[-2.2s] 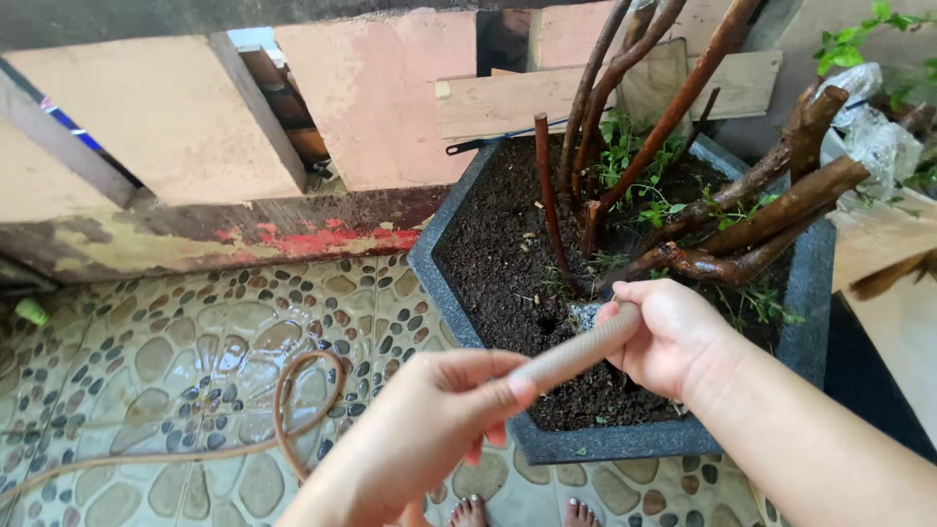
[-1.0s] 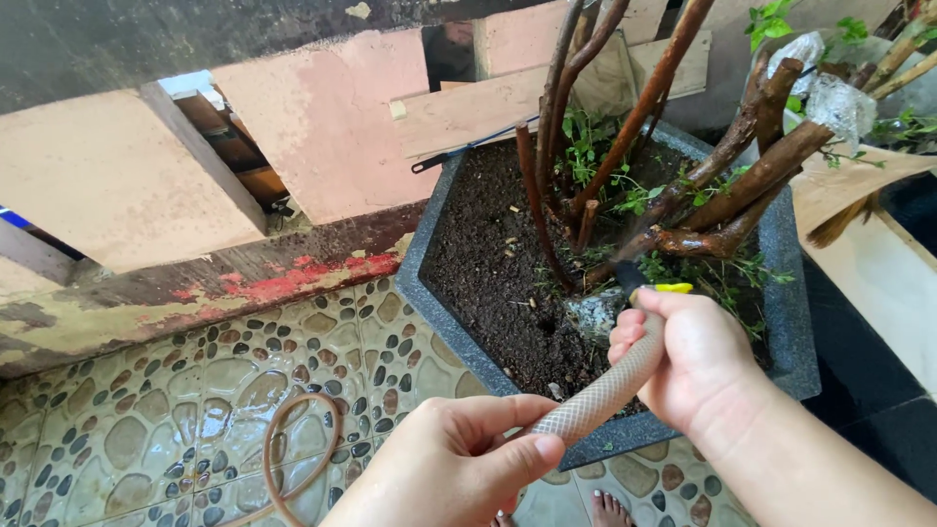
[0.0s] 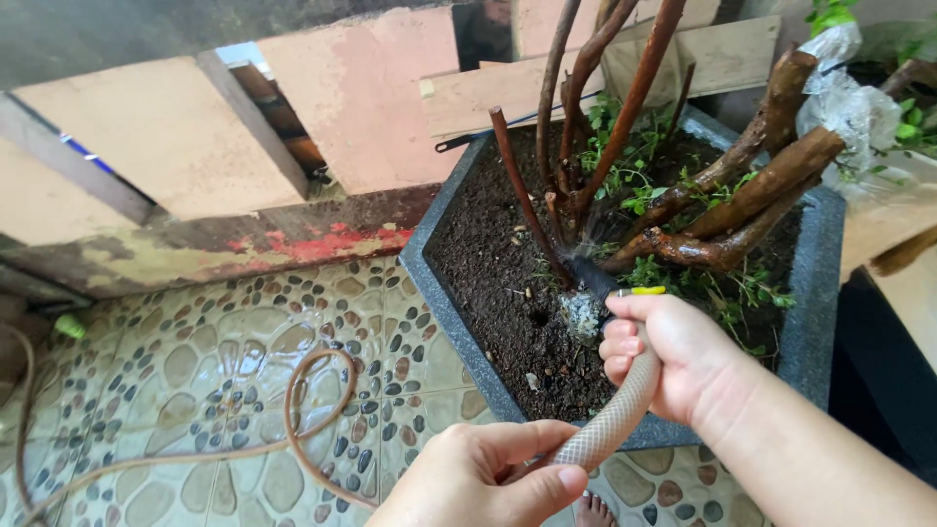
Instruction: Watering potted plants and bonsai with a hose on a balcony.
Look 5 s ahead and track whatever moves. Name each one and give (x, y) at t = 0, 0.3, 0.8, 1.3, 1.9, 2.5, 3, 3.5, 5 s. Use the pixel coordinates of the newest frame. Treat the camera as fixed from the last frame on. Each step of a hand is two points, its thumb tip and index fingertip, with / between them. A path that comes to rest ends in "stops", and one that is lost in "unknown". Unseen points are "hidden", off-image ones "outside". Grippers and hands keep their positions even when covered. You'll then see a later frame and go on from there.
beige garden hose with black spray nozzle: (630, 401) (671, 409) (695, 406) (693, 414) (706, 426) (686, 419) (667, 442) (702, 416) (796, 364)
left hand: (575, 478)/(574, 445) (637, 500)/(628, 466) (677, 512)/(655, 472) (680, 526)/(658, 487) outside/(676, 497) outside/(644, 488) unknown
right hand: (609, 296)/(628, 317) (615, 321)/(632, 329) (632, 325)/(651, 334) (626, 331)/(648, 341) (636, 345)/(666, 361) (629, 307)/(647, 316) (615, 298)/(616, 303) (678, 231)/(694, 248) (736, 227)/(746, 230)

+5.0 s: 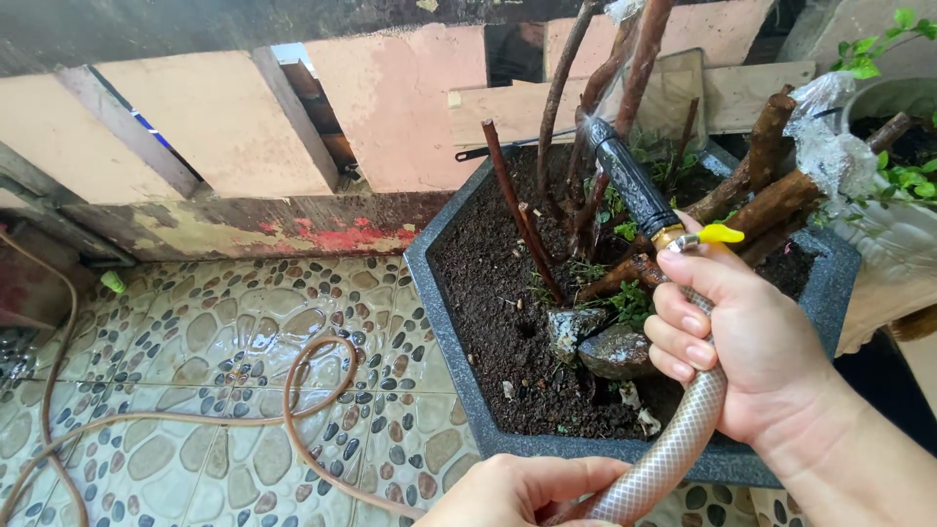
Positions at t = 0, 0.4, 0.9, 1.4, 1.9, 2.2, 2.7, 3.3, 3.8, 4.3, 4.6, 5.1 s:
beige garden hose with black spray nozzle: (704, 395) (717, 386) (704, 393) (671, 409) (610, 427) (564, 443) (468, 415) (477, 442) (516, 478) outside outside outside
right hand: (670, 257)/(677, 261) (687, 226)/(698, 235) (674, 246)/(686, 256) (641, 289)/(653, 299) (601, 325)/(611, 335) (568, 351)/(574, 361) (488, 324)/(491, 338) (511, 354)/(510, 371) (528, 380)/(532, 391) (623, 490)/(627, 498) (618, 525)/outside (532, 422)/(547, 443)

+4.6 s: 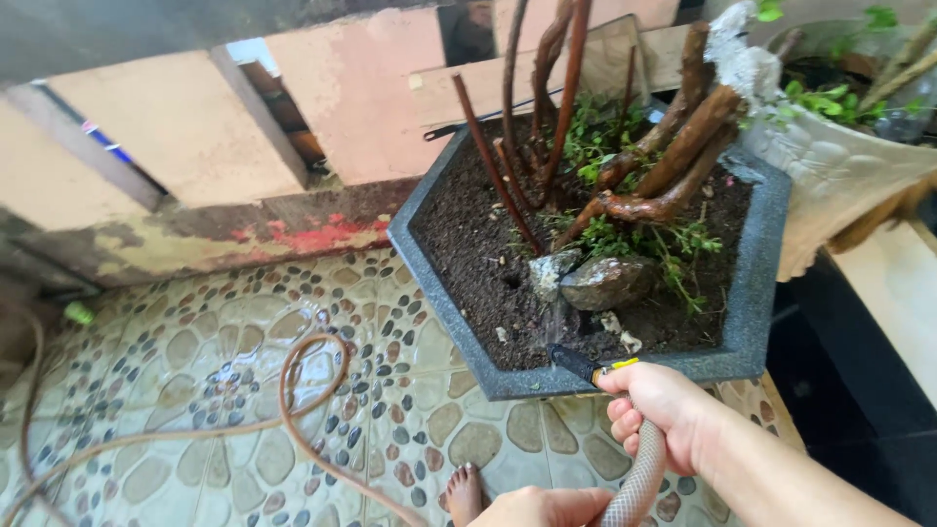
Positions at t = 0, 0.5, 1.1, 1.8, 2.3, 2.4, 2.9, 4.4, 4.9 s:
beige garden hose with black spray nozzle: (649, 457) (554, 385) (450, 245) (445, 287) (433, 283) (437, 293) (442, 314) (395, 167) (357, 192)
left hand: outside/(622, 506) (528, 465)/(537, 435) (386, 242)/(400, 230) (378, 285)/(401, 272) (366, 291)/(393, 276) (368, 303)/(395, 287) (365, 326)/(394, 306) (324, 131)/(349, 135) (280, 160)/(310, 164)
right hand: (600, 377)/(614, 388) (519, 312)/(533, 322) (472, 211)/(481, 217) (475, 258)/(480, 263) (460, 244)/(462, 251) (465, 257)/(466, 264) (476, 279)/(477, 288) (451, 166)/(449, 169) (419, 191)/(415, 195)

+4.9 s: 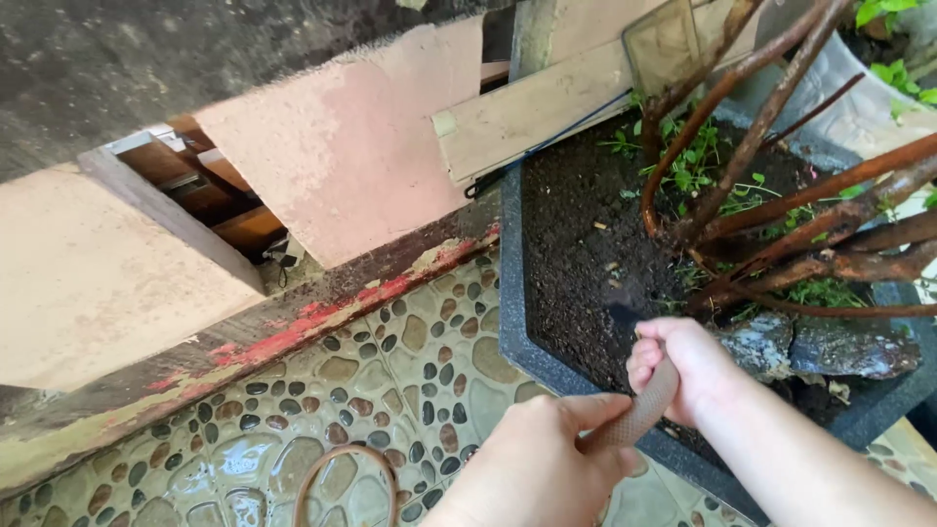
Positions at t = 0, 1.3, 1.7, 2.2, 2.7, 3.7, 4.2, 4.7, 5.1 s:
beige garden hose with black spray nozzle: (651, 400) outside outside outside outside (694, 407) (696, 415) (711, 433) (754, 453)
left hand: (633, 461)/(628, 416) outside outside outside outside (667, 462)/(662, 429) (664, 471)/(668, 438) (695, 491)/(690, 444) outside/(762, 486)
right hand: (638, 321)/(658, 339) (793, 474)/(829, 504) (876, 495)/outside (861, 485)/(905, 521) (763, 411)/(797, 437) (675, 330)/(693, 346) (685, 340)/(695, 359) (700, 350)/(712, 370) (708, 366)/(732, 391)

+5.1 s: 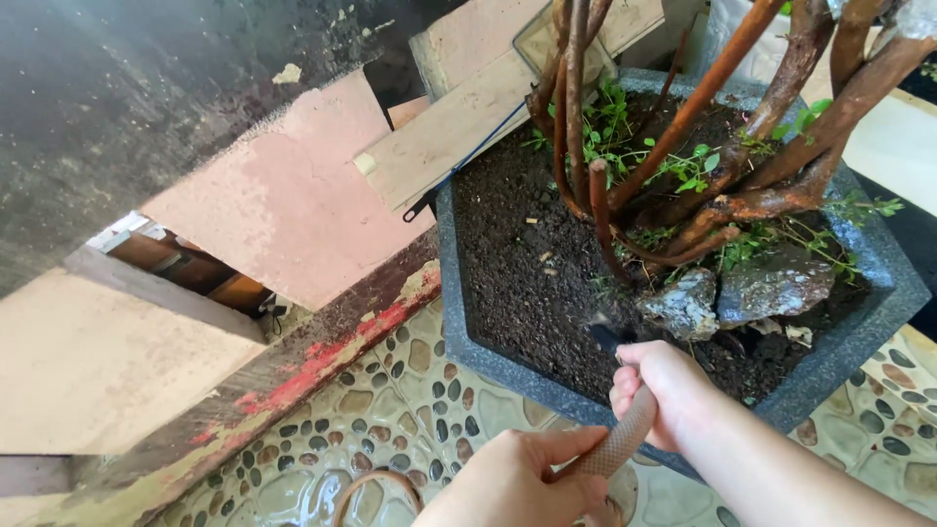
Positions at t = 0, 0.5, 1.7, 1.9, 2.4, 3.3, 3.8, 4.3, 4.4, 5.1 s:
beige garden hose with black spray nozzle: (634, 423) (670, 458) (658, 479) (640, 469) (568, 428) (525, 428) outside outside outside outside
left hand: (596, 492)/(612, 451) outside/(649, 488) outside/(635, 516) outside/(616, 505) (522, 512)/(534, 461) (457, 500)/(485, 447) outside outside outside outside
right hand: (618, 346)/(636, 366) (640, 373)/(659, 392) (621, 389)/(642, 410) (605, 386)/(624, 405) (556, 354)/(571, 372) (540, 345)/(550, 365) (609, 399)/(625, 427) (642, 457)/(658, 491) (644, 470)/(655, 495) (650, 467)/(659, 482)

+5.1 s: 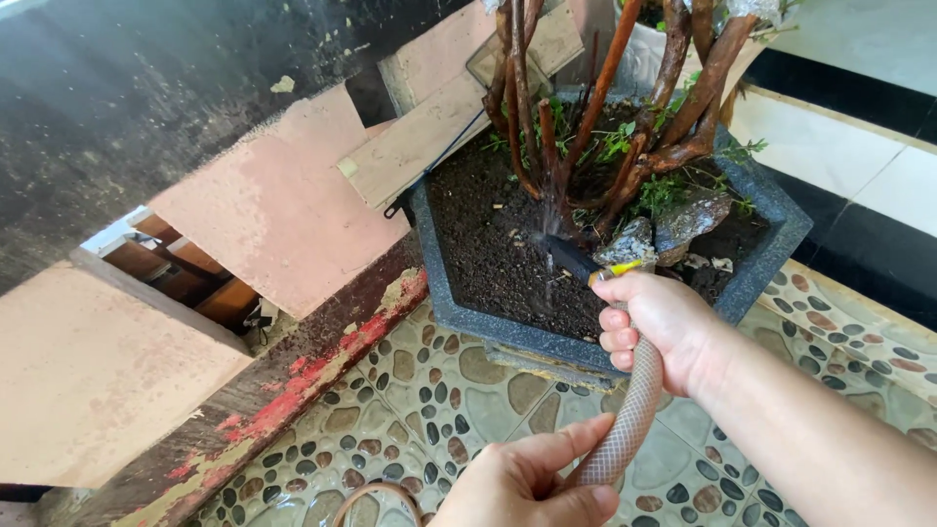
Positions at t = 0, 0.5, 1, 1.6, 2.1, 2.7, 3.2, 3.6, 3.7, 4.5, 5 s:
beige garden hose with black spray nozzle: (641, 395) (662, 354) (716, 283) (764, 287) (698, 330) (588, 337) (502, 288) (431, 225) (426, 215) (604, 260) (744, 265)
left hand: (609, 499)/(612, 432) (623, 408)/(635, 369) (667, 341)/(683, 309) (745, 347)/(735, 312) (708, 386)/(679, 338) (574, 375)/(573, 343) (466, 303)/(473, 287) (423, 247)/(435, 242) (414, 237)/(429, 232) (581, 297)/(577, 247) (649, 433)/(650, 431)
right hand: (597, 286)/(604, 291) (647, 280)/(654, 291) (704, 198)/(707, 200) (715, 213)/(719, 215) (635, 281)/(646, 284) (550, 295)/(564, 300) (498, 252)/(506, 259) (503, 220)/(494, 236) (501, 223)/(499, 222) (580, 240)/(591, 249) (650, 202)/(654, 210)

